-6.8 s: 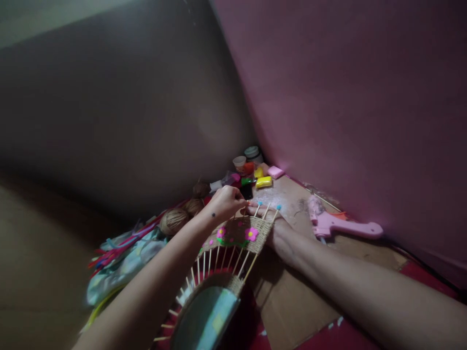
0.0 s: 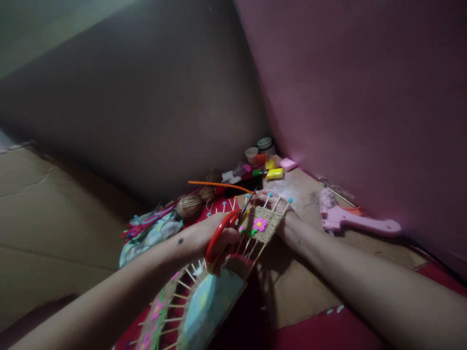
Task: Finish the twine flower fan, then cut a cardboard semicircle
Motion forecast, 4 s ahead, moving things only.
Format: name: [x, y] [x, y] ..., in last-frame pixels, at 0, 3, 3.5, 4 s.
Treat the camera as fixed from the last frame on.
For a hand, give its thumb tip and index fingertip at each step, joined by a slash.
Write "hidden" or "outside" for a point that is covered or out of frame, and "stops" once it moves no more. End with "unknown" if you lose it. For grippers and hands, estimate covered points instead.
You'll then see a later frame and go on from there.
twine flower fan: [208, 277] [215, 270] [213, 265] [212, 260]
orange pipe cleaner: [221, 185] [230, 202] [238, 197] [238, 177]
left hand: [239, 242]/[232, 254] [214, 203]/[216, 203] [233, 195]/[231, 195] [230, 184]/[231, 184]
right hand: [257, 195]/[263, 195] [266, 184]/[257, 182] unknown

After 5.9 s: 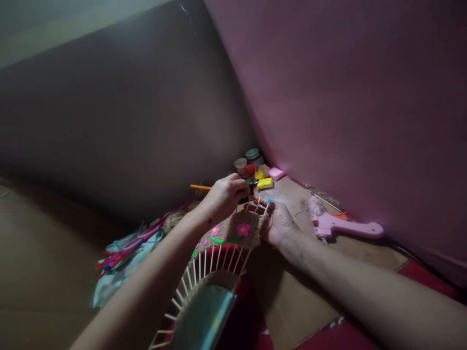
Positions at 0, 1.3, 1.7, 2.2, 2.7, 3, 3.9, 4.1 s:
orange pipe cleaner: [209, 189] [215, 189] [215, 189] [216, 190] [216, 193] [217, 193] [257, 196] [257, 197]
left hand: [246, 190]/[249, 196] [254, 190]/[254, 197] [255, 195]/[256, 203] [255, 193]/[257, 201] [257, 197]/[257, 201] stops
right hand: [259, 202]/[260, 198] [260, 201]/[261, 196] [261, 202]/[262, 197] [262, 202]/[262, 197] [261, 201]/[259, 195] [260, 202]/[259, 194] [251, 198]/[252, 191] [252, 199]/[253, 196]

